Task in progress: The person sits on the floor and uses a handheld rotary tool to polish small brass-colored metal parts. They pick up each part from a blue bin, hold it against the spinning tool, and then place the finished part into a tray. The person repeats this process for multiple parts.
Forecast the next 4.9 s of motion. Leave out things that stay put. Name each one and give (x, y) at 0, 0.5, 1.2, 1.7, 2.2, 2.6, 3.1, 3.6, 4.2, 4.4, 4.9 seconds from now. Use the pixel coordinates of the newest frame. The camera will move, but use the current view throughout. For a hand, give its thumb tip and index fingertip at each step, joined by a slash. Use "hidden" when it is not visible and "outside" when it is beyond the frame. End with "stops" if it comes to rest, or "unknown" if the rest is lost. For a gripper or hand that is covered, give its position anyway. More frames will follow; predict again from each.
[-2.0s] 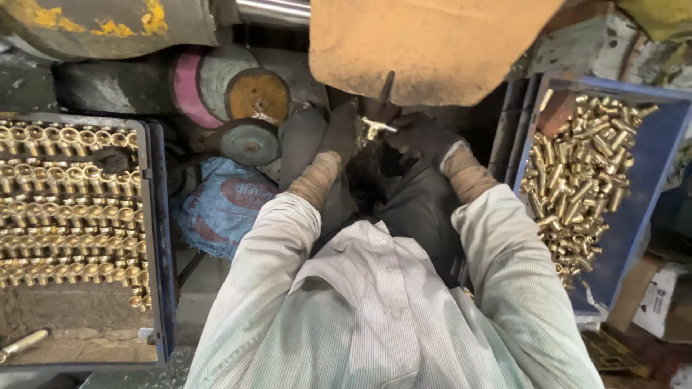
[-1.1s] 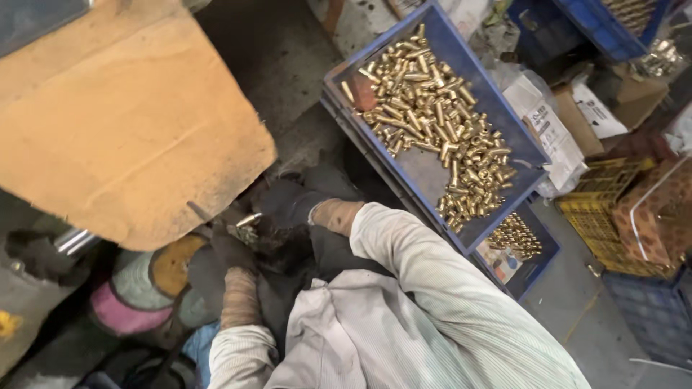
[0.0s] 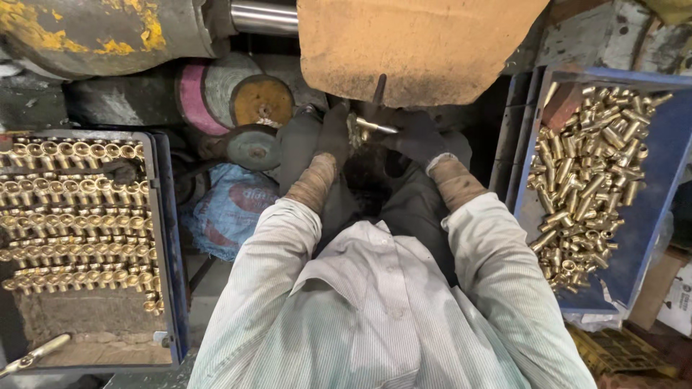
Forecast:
brass tee fitting: (368, 126) (367, 131) (369, 134) (370, 126) (370, 132) (366, 128) (359, 139) (346, 126) (351, 124) (365, 115) (380, 100)
steel holding rod: (388, 130) (384, 131) (384, 131) (386, 130) (387, 128) (383, 127) (383, 144) (369, 121) (370, 120) (379, 112) (395, 96)
dirty frayed rag: (354, 131) (353, 133) (356, 135) (357, 130) (357, 134) (354, 133) (338, 140) (331, 119) hidden hidden hidden
left hand: (343, 108)/(350, 110) (344, 111)/(349, 109) (353, 112)/(355, 108) (349, 102)/(353, 96) (349, 111)/(352, 109) (345, 106)/(356, 110) (338, 135)/(343, 131) (335, 130)/(333, 105) (341, 123)/(341, 109) (359, 109)/(361, 105) (378, 87)/(378, 89)
right hand: (382, 143)/(384, 122) (387, 141)/(387, 134) (417, 154)/(384, 140) (387, 138)/(391, 128) (394, 137)/(395, 134) (391, 137)/(393, 135) (391, 151)/(392, 132) (382, 112)/(379, 111) (374, 132)/(376, 115) (386, 114)/(385, 108) (412, 84)/(406, 86)

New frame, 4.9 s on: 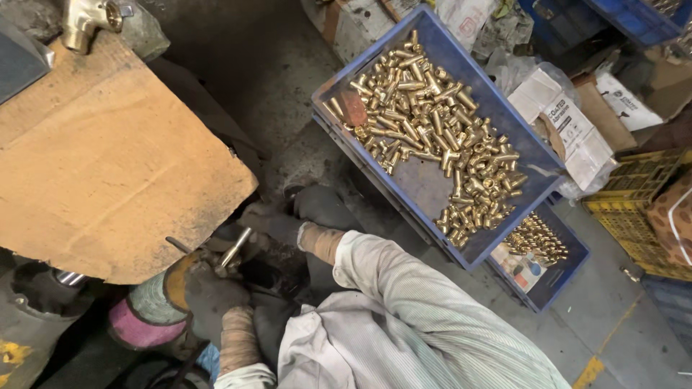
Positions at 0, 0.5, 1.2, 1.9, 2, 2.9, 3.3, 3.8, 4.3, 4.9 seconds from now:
brass tee fitting: (229, 258) (237, 270) (248, 278) (250, 271) (246, 272) (245, 329) (249, 312) (247, 325) (234, 298) (241, 261)
steel holding rod: (243, 238) (251, 248) (251, 261) (253, 255) (249, 255) (278, 331) (284, 328) (285, 341) (260, 302) (256, 260)
dirty frayed rag: hidden hidden hidden hidden hidden (218, 307) (223, 304) (227, 301) (231, 298) (250, 264)
left hand: (207, 264)/(214, 261) (223, 276)/(215, 270) (236, 289)/(224, 281) (243, 288)/(227, 278) (240, 289)/(219, 276) (212, 307)/(213, 297) (200, 331)/(186, 334) (184, 329)/(169, 317) (205, 285)/(222, 281) (225, 258)/(229, 253)
right hand: (244, 221)/(245, 224) (261, 242)/(253, 238) (240, 242)/(240, 249) (246, 236)/(250, 242) (247, 239)/(251, 244) (287, 351)/(274, 343) (289, 354)/(273, 339) (284, 368)/(270, 349) (260, 314)/(248, 296) (257, 269)/(253, 260)

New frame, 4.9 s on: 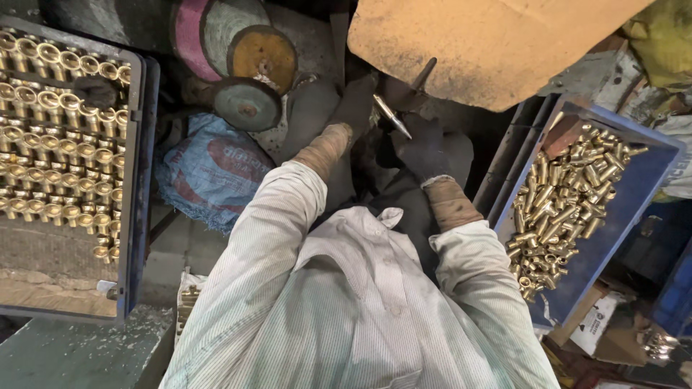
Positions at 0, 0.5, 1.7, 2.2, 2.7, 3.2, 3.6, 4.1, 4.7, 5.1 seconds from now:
brass tee fitting: (384, 108) (387, 109) (390, 164) (412, 203) (404, 149) (394, 108) (393, 106) (395, 109) (389, 124) (398, 193)
steel holding rod: (402, 129) (402, 120) (394, 210) (399, 251) (422, 193) (413, 130) (415, 126) (413, 121) (406, 138) (390, 246)
dirty frayed rag: (374, 115) (380, 116) (399, 132) (432, 168) (392, 136) (386, 116) (384, 115) (384, 117) (374, 123) (419, 161)
left hand: (374, 86)/(374, 85) (378, 79)/(386, 90) (395, 117)/(402, 129) (430, 158)/(436, 166) (397, 105)/(407, 112) (379, 71)/(390, 83) (378, 75)/(381, 81) (379, 78)/(387, 88) (381, 86)/(384, 104) (415, 147)/(418, 158)
right hand: (393, 134)/(399, 126) (399, 130)/(401, 128) (377, 229)/(384, 211) (376, 267)/(388, 246) (413, 199)/(426, 175) (409, 131)/(414, 131) (407, 128)/(416, 115) (412, 134)/(412, 123) (416, 159)/(408, 148) (360, 268)/(386, 234)

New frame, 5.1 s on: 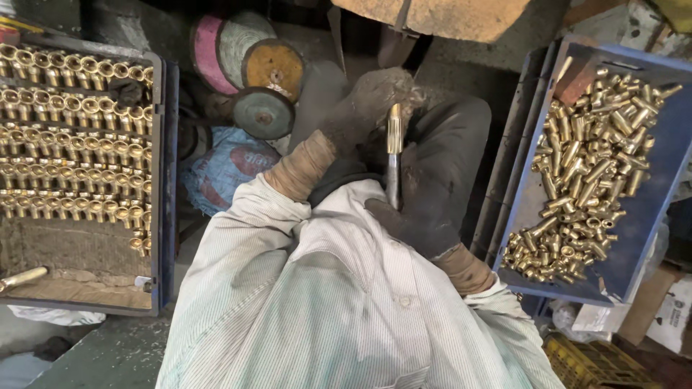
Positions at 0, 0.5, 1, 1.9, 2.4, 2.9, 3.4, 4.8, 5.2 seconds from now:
brass tee fitting: (395, 129) (406, 132) (386, 92) (386, 86) (384, 92) (384, 91) (377, 85) (394, 113) (382, 74)
steel holding rod: (394, 180) (399, 188) (406, 124) (403, 85) (413, 96) (414, 99) (404, 87) (398, 153) (406, 84)
dirty frayed rag: (411, 97) (427, 104) (379, 92) (380, 104) (379, 105) (378, 102) (374, 100) (405, 82) (369, 84)
left hand: (404, 81)/(410, 96) (410, 102)/(426, 76) (372, 58)/(390, 64) (370, 71)/(377, 82) (375, 76)/(374, 73) (370, 62)/(378, 78) (364, 58)/(373, 66) (399, 86)/(407, 86) (365, 54)/(371, 69)
right hand: (367, 206)/(388, 169) (366, 210)/(394, 175) (403, 135)/(414, 104) (415, 88)/(415, 92) (424, 91)/(413, 103) (434, 110)/(430, 98) (419, 73)/(401, 75) (389, 170)/(394, 159) (406, 91)/(410, 87)

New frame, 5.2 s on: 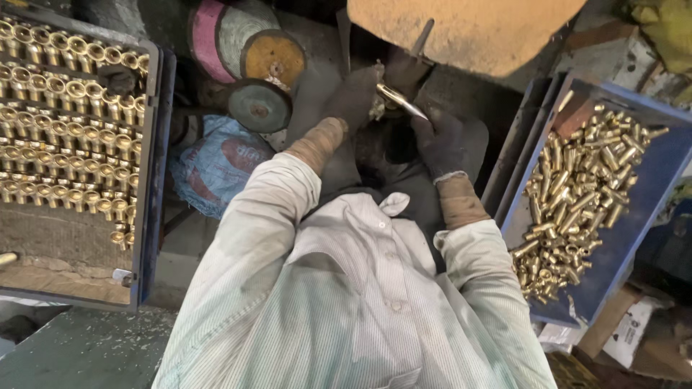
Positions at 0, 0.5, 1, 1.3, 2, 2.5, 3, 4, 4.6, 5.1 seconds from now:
brass tee fitting: (393, 96) (393, 99) (374, 93) (376, 98) (370, 100) (372, 104) (378, 103) (399, 157) (412, 172) (408, 159)
steel holding rod: (416, 111) (422, 107) (404, 100) (405, 103) (390, 102) (393, 103) (399, 101) (387, 202) (396, 219) (398, 211)
dirty frayed rag: (377, 102) (380, 107) (369, 110) (363, 111) (361, 112) (362, 116) (366, 113) (419, 126) (435, 141) (430, 126)
left hand: (376, 72)/(381, 86) (376, 83)/(382, 82) (350, 91)/(348, 76) (355, 97)/(357, 88) (356, 101)/(356, 88) (356, 98)/(355, 90) (358, 93)/(360, 84) (414, 114)/(425, 128) (426, 133)/(439, 139) (418, 132)/(423, 125)
right hand: (416, 118)/(419, 113) (435, 100)/(422, 105) (405, 104)/(416, 89) (407, 108)/(413, 98) (431, 78)/(426, 77) (413, 84)/(408, 96) (415, 88)/(413, 94) (366, 222)/(374, 197) (366, 235)/(384, 225) (371, 224)/(385, 212)

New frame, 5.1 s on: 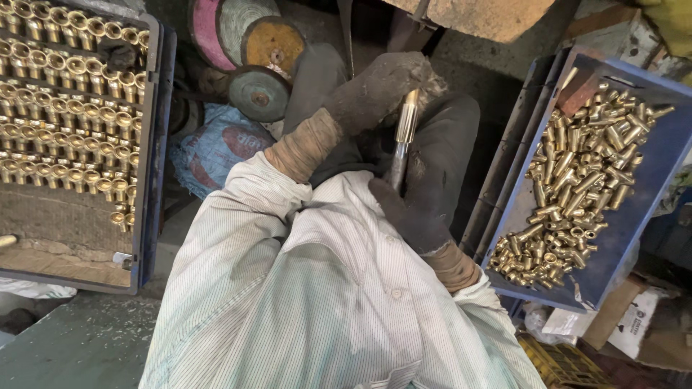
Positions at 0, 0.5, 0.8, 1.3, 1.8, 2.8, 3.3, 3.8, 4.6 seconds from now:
brass tee fitting: (408, 117) (385, 69) (382, 79) (386, 81) (402, 107) (429, 125) (400, 125) (342, 120) (341, 102)
steel holding rod: (398, 168) (400, 77) (398, 88) (416, 88) (393, 160) (406, 178) (396, 174) (342, 165) (333, 142)
reddish-brown polishing compound bar: (576, 92) (576, 92) (576, 92) (576, 92) (576, 92) (576, 92) (576, 92) (582, 88) (462, 96)
dirty frayed rag: (429, 85) (376, 78) (375, 92) (378, 93) (420, 81) (455, 92) (423, 96) (350, 111) (353, 99)
left hand: (418, 92)/(423, 85) (372, 52)/(375, 69) (370, 65)/(372, 57) (377, 50)/(377, 63) (423, 80)/(418, 77) (455, 101)/(462, 100) (415, 106)/(415, 108) (344, 88)/(352, 89) (355, 73)/(366, 81)
right hand: (371, 180)/(385, 169) (405, 84)/(407, 78) (410, 89)/(407, 94) (437, 77)/(422, 85) (368, 186)/(402, 148) (364, 215)/(429, 154) (370, 210)/(389, 172) (579, 83)/(613, 83) (483, 95)/(484, 80)

